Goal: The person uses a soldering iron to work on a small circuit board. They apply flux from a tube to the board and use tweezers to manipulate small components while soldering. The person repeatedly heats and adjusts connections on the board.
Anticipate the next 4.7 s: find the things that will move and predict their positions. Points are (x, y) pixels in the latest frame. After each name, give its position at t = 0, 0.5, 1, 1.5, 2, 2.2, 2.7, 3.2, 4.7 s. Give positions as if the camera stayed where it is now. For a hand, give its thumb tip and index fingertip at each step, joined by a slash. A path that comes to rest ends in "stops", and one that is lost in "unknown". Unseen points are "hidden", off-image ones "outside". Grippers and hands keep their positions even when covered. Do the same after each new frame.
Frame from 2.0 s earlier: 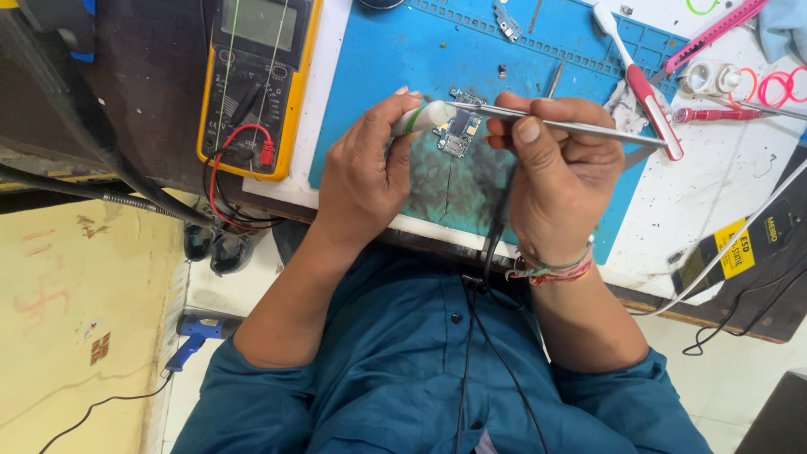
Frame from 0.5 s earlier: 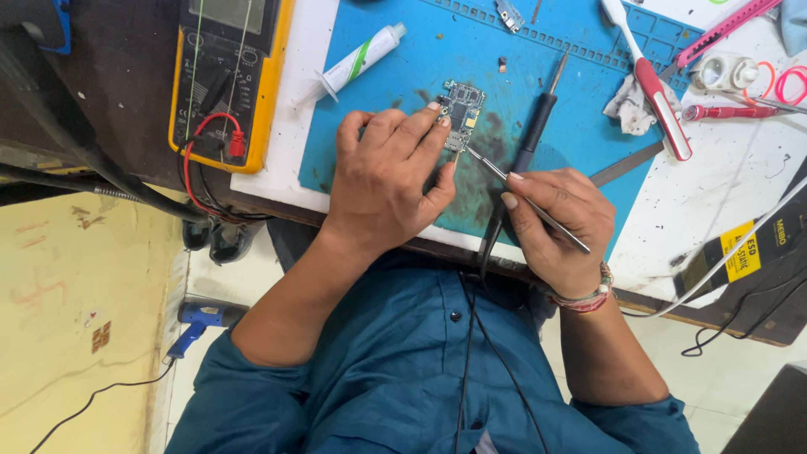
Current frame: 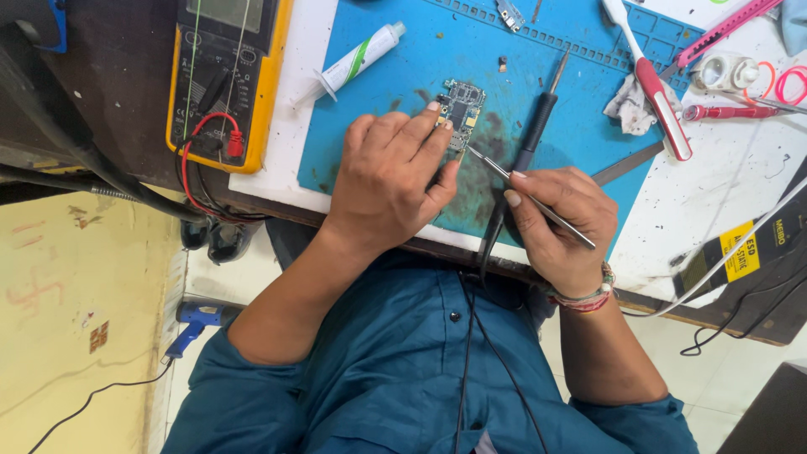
straight silver tweezers: (531, 197) (525, 196) (522, 197) (523, 202) (516, 203) (515, 202) (514, 203) (539, 188) (677, 98)
black corded soldering iron: (527, 149) (527, 149) (527, 149) (527, 149) (527, 149) (527, 149) (527, 149) (527, 149) (657, 176)
right hand: (511, 192)/(519, 176) (506, 192)/(511, 179) (505, 194)/(510, 181) (508, 204)/(512, 187) (508, 204)/(507, 186) (508, 203)/(506, 186) (505, 200)/(504, 184) (536, 180)/(542, 170) (640, 146)/(661, 142)

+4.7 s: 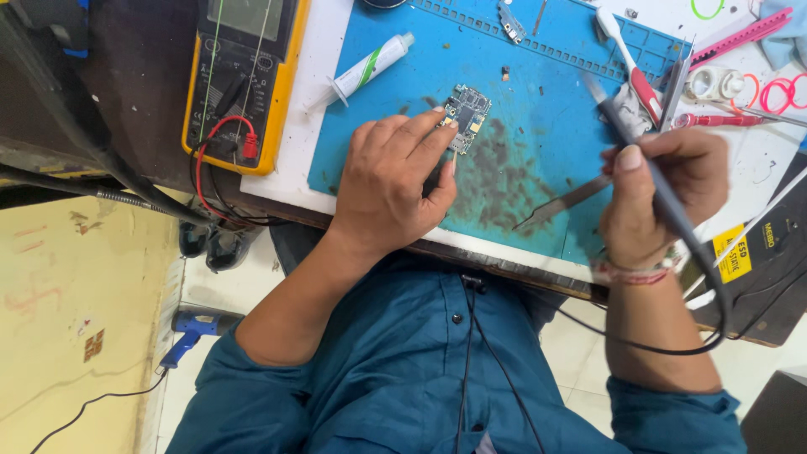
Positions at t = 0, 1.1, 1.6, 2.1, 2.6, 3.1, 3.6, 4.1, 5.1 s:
black corded soldering iron: (653, 179) (567, 212) (562, 224) stops
left hand: (447, 166)/(451, 127) (453, 168)/(452, 141) stops
right hand: (637, 150)/(657, 147) (528, 180)/(535, 168) (513, 189)/(526, 186) (512, 190)/(524, 185) (514, 189)/(525, 187) (511, 190)/(524, 187) (511, 189)/(522, 184) (510, 189)/(522, 185) (515, 185)/(526, 184)

